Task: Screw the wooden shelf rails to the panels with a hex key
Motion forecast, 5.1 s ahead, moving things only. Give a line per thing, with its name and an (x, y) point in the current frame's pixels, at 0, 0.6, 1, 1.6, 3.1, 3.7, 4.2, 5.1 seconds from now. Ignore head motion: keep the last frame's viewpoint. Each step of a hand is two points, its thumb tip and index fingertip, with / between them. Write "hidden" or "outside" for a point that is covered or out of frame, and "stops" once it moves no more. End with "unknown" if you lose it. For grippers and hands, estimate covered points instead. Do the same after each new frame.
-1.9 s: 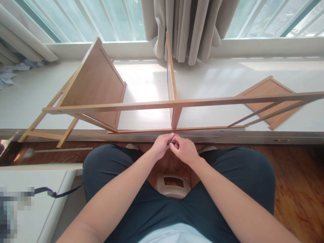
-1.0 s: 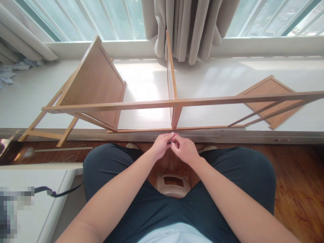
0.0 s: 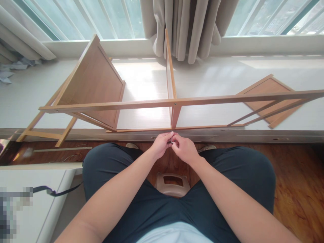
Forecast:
right hand: (175, 144)/(172, 143) (175, 144)/(172, 143) (176, 143)/(172, 143) (174, 142)/(173, 144) (170, 146)/(176, 148) (172, 145)/(176, 147) (172, 145)/(175, 146) (171, 144)/(174, 145)

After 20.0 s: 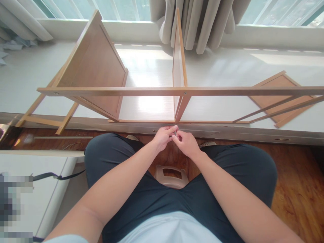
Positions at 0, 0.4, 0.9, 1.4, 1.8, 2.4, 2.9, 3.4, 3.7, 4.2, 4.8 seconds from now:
right hand: (173, 137)/(178, 142) (173, 137)/(177, 139) (170, 137)/(177, 139) (170, 137)/(176, 138) (171, 136)/(175, 138) (172, 136)/(176, 137) (172, 135)/(175, 138) stops

